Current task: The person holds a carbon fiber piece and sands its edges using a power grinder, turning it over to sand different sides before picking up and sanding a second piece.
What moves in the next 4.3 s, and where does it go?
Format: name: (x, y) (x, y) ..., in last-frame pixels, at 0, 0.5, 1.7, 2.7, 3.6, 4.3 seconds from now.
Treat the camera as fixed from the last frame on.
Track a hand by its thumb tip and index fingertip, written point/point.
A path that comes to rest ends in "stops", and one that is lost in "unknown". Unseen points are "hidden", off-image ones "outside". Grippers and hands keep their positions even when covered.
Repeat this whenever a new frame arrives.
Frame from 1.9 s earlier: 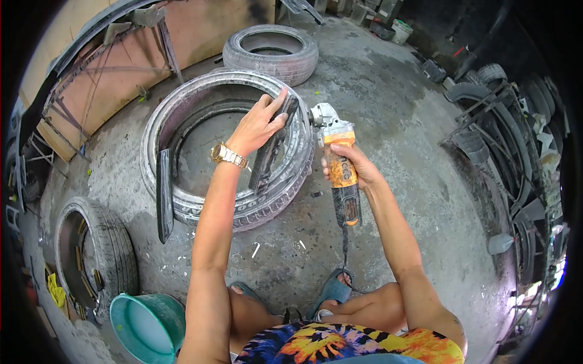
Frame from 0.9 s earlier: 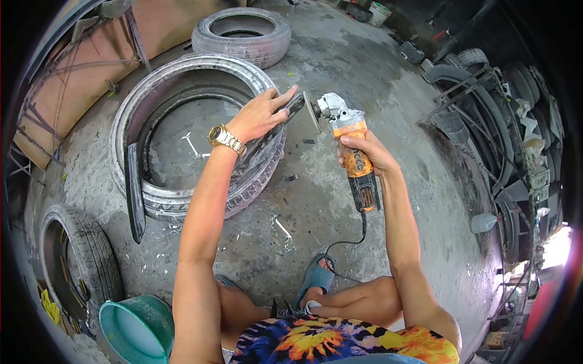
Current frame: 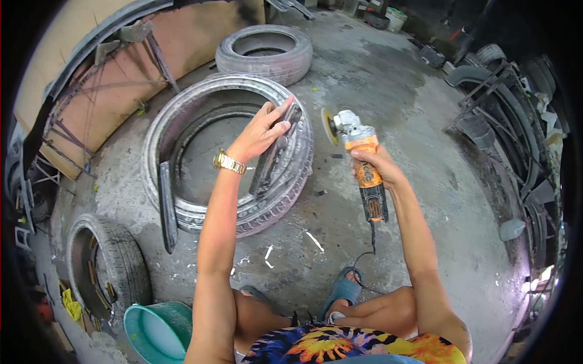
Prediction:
orange angle grinder: (365, 167) (340, 124) (335, 119) (328, 122) (327, 122) (341, 131)
long carbon fiber piece: (272, 153) (279, 157) (287, 165) (283, 169) (282, 172) (267, 134)
left hand: (288, 125)/(292, 98) (265, 112)/(256, 94) (276, 119)/(266, 96) (276, 122)/(266, 99) (276, 122)/(265, 101) (247, 118)/(238, 89)
right hand: (352, 152)/(354, 147) (322, 123)/(335, 106) (317, 121)/(337, 105) (314, 128)/(334, 110) (314, 128)/(334, 111) (324, 126)/(332, 111)

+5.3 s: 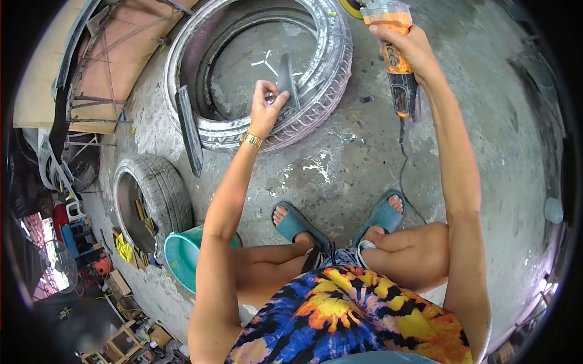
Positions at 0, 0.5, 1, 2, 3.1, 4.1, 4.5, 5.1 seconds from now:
orange angle grinder: (395, 51) (394, 58) (386, 85) (329, 122) (335, 121) (338, 120) (343, 117) (345, 111)
long carbon fiber piece: (288, 84) (292, 70) (245, 20) (202, 28) (221, 12) (238, 14) (255, 18) (267, 24)
left hand: (286, 95)/(278, 84) (292, 84)/(287, 73) (233, 21)/(239, 10) (181, 33)/(187, 31) (200, 18)/(210, 10) (224, 21)/(234, 9) (245, 28)/(252, 12) (259, 35)/(264, 20)
right hand: (371, 29)/(379, 30) (374, 36)/(378, 35) (379, 60)/(368, 62) (318, 103)/(312, 102) (321, 106)/(319, 103) (324, 102)/(322, 100) (329, 99)/(326, 97) (332, 92)/(329, 90)

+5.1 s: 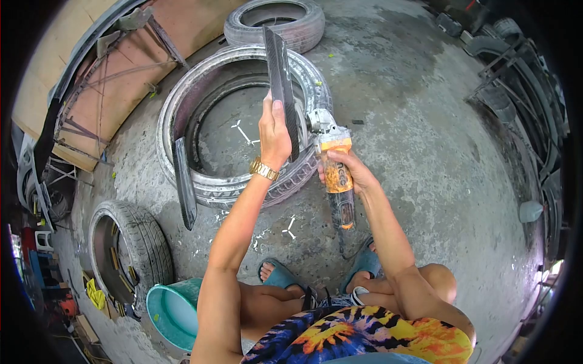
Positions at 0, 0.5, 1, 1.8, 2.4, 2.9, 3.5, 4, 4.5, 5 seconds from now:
orange angle grinder: (337, 167) (339, 164) (333, 173) (324, 178) (326, 177) (325, 178) (332, 159) (330, 150) stops
long carbon fiber piece: (282, 91) (290, 99) (271, 92) (247, 89) (262, 95) (255, 93) (262, 107) (284, 140) (280, 143) (279, 143)
left hand: (277, 100)/(278, 87) (285, 110)/(286, 96) (267, 99)/(270, 88) (232, 94)/(249, 87) (248, 99)/(261, 98) (243, 96)/(256, 95) (252, 108)/(266, 110) (278, 127)/(285, 127) stops
right hand: (329, 152)/(322, 151) (331, 148)/(325, 148) (324, 158)/(319, 157) (318, 163)/(307, 163) (320, 160)/(309, 163) (317, 164)/(307, 165) (322, 154)/(321, 146) (313, 157)/(328, 137) stops

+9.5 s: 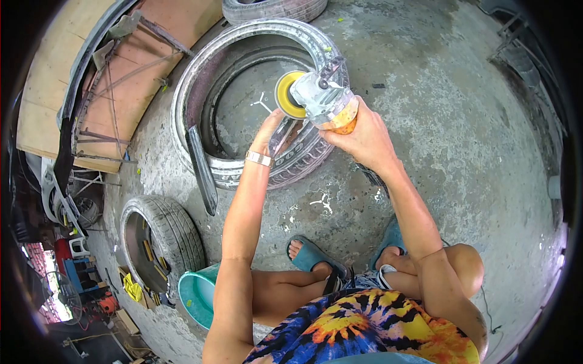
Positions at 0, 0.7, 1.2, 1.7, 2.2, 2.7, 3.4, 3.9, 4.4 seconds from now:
orange angle grinder: (339, 116) (353, 106) (348, 108) (347, 109) (344, 113) (341, 115) (342, 114) (349, 108) (349, 109)
long carbon fiber piece: (291, 121) (300, 106) (297, 110) (297, 111) (290, 114) (288, 117) (290, 116) (296, 109) (297, 110)
right hand: (325, 131)/(344, 107) (337, 119)/(359, 97) (334, 122)/(354, 100) (332, 124)/(353, 102) (331, 126)/(353, 106) (329, 128)/(352, 108) (329, 128)/(352, 107) (333, 122)/(356, 102) (335, 122)/(357, 103)

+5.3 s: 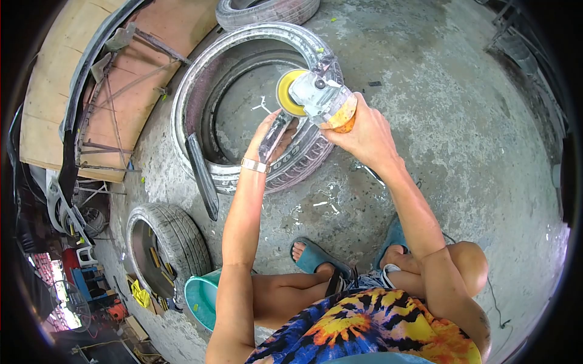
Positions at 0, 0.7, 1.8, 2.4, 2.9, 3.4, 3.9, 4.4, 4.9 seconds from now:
orange angle grinder: (337, 115) (339, 110) (344, 108) (340, 112) (336, 115) (328, 120) (362, 96) (351, 102) (368, 105)
long carbon fiber piece: (287, 117) (288, 112) (292, 112) (286, 116) (286, 118) (282, 125) (286, 109) (294, 106) (304, 128)
left hand: (285, 114)/(291, 111) (285, 109)/(291, 107) (289, 112)/(295, 108) (283, 113)/(291, 109) (283, 113)/(290, 110) (282, 111)/(286, 110) (281, 109)/(289, 107) (285, 110)/(294, 106) (297, 130)/(295, 111)

